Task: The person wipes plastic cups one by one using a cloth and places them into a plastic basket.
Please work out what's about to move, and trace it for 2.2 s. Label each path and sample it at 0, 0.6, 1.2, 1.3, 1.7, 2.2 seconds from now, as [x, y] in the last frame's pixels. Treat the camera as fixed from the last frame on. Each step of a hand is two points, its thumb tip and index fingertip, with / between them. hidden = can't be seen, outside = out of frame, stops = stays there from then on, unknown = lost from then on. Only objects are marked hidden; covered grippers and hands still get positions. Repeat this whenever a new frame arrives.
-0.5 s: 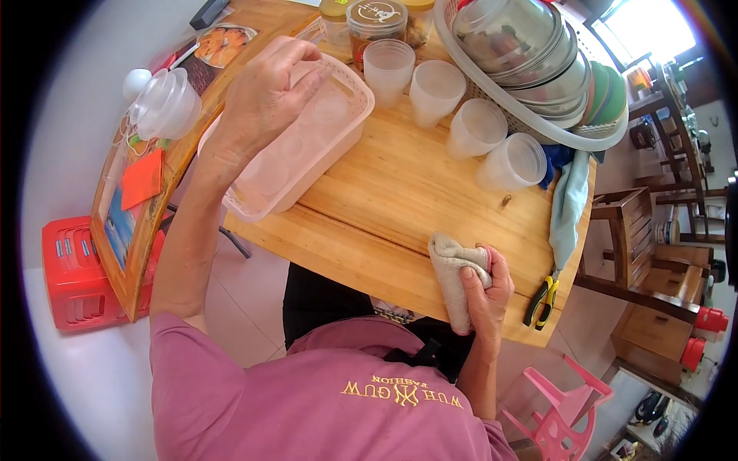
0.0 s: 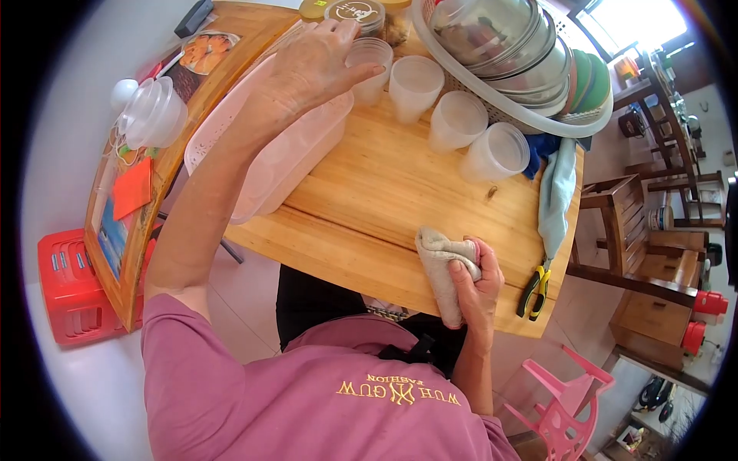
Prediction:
beige cloth with pink trim: [443, 267] [473, 267] [508, 208] [499, 206] stops
stack of translucent plastic cups: [497, 153] [502, 147] [455, 231] [440, 243] [418, 239] [387, 248]
left hand: [371, 63]/[350, 36] [480, 192]/[502, 162] [442, 254]/[441, 237] [426, 267]/[425, 247] [415, 258]/[410, 193] [401, 268]/[387, 219]
right hand: [451, 261]/[467, 240] [486, 266]/[497, 241] [517, 243]/[550, 215] [515, 246]/[547, 216] [441, 264]/[449, 235] [417, 261]/[419, 252]

